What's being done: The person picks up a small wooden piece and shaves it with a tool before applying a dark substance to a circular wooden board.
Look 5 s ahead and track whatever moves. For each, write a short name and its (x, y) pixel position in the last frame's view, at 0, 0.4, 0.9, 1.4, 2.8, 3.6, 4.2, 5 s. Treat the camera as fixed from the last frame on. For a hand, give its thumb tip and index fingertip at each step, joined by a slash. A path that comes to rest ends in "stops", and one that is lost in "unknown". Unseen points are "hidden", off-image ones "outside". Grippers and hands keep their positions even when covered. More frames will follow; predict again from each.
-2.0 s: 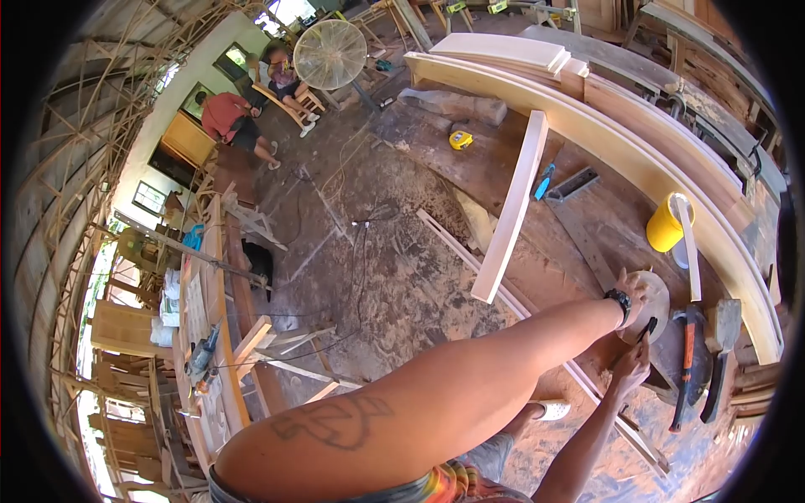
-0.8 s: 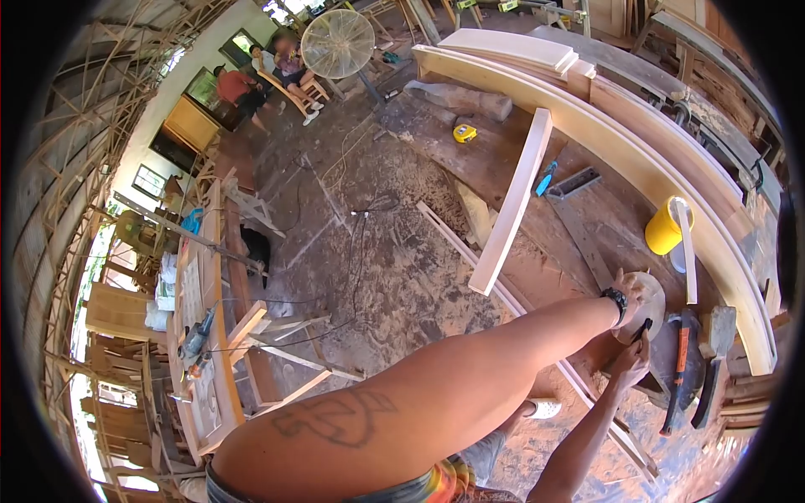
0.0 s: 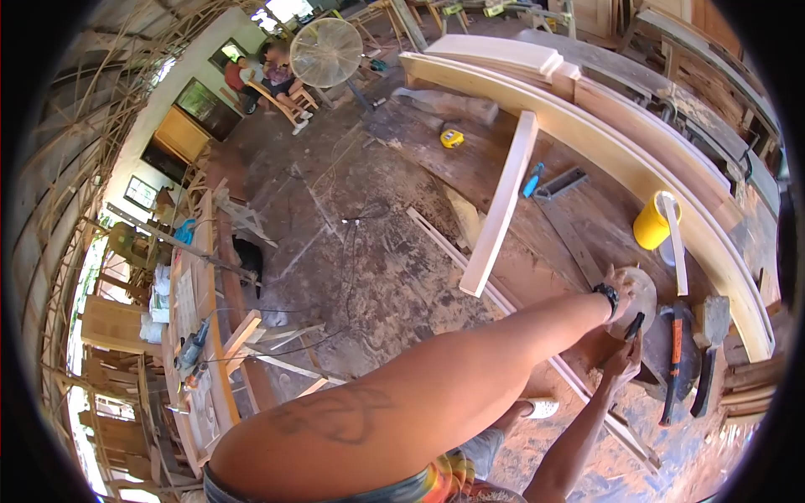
left hand: (622, 319)/(636, 293) (611, 320)/(632, 294) (610, 320)/(633, 294) (616, 321)/(632, 296) (599, 317)/(628, 288) (600, 320)/(630, 290) (600, 313)/(629, 291) (608, 319)/(632, 293)

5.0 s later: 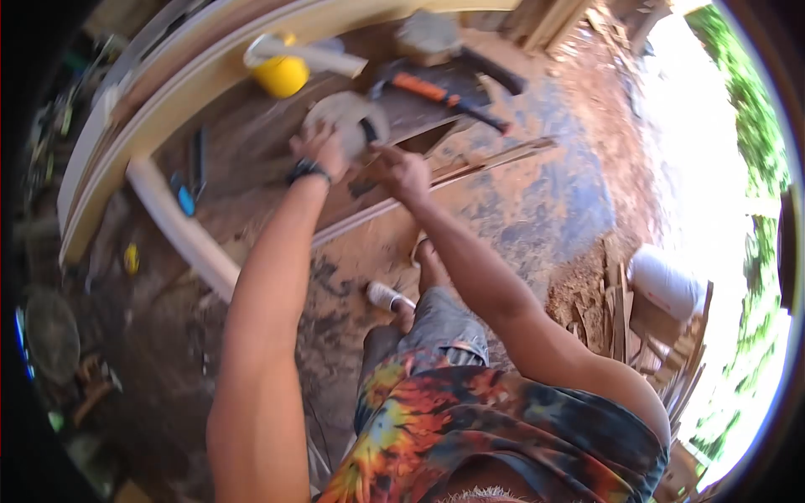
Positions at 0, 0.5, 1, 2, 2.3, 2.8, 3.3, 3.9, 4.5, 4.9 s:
right hand: (378, 160)/(374, 149) (377, 143)/(371, 134) (384, 151)/(379, 143) (387, 146)/(383, 136) (391, 153)/(384, 143) (390, 153)/(383, 140) (395, 167)/(389, 154) (393, 147)/(379, 129) (386, 141)/(372, 126) (387, 146)/(373, 132)

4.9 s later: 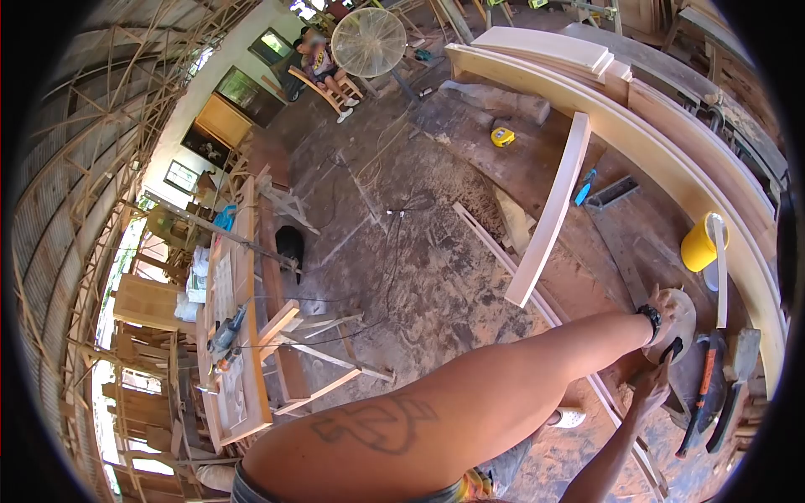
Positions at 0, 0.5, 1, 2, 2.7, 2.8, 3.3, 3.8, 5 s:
left hand: (648, 353)/(676, 319) (649, 351)/(674, 319) (651, 350)/(675, 319) (648, 352)/(675, 317) (670, 342)/(688, 318) (663, 342)/(681, 318) (646, 346)/(674, 317) stops

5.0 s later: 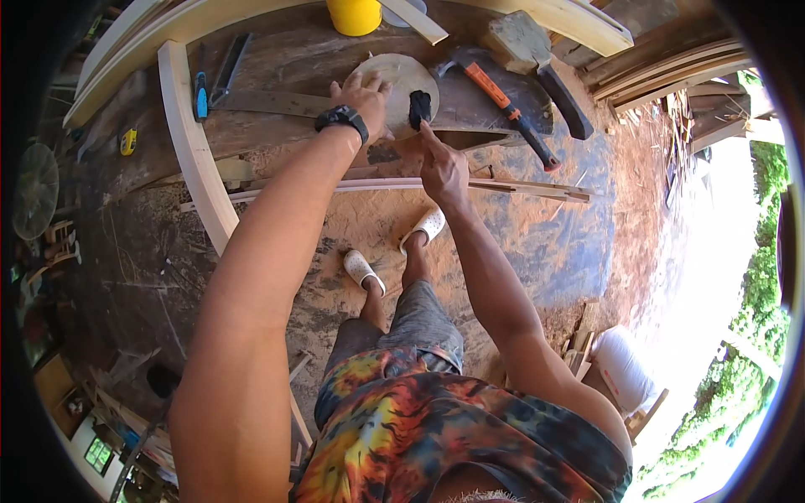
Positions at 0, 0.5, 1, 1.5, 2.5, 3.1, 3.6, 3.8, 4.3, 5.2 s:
right hand: (428, 144)/(423, 123) (426, 133)/(422, 113) (429, 137)/(424, 119) (429, 129)/(424, 111) (434, 129)/(429, 112) (431, 140)/(426, 121) (433, 133)/(427, 116) stops

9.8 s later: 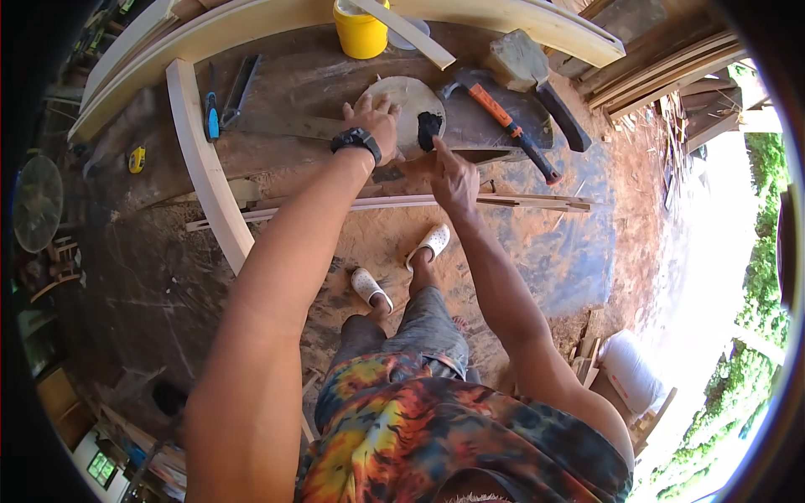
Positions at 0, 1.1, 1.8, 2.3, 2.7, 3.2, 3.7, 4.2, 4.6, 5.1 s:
small wooden mixing stick: (435, 140) (437, 133) (437, 138) (439, 132) (433, 146) (436, 142) (434, 153) (441, 135) (448, 128) (442, 142)
right hand: (441, 158)/(436, 137) (448, 150)/(441, 133) (442, 151)/(439, 137) (445, 149)/(439, 135) (439, 166)/(434, 149) (445, 161)/(437, 142) (439, 173)/(433, 154) (443, 157)/(439, 138) (450, 141)/(448, 127) (445, 154)/(443, 141)

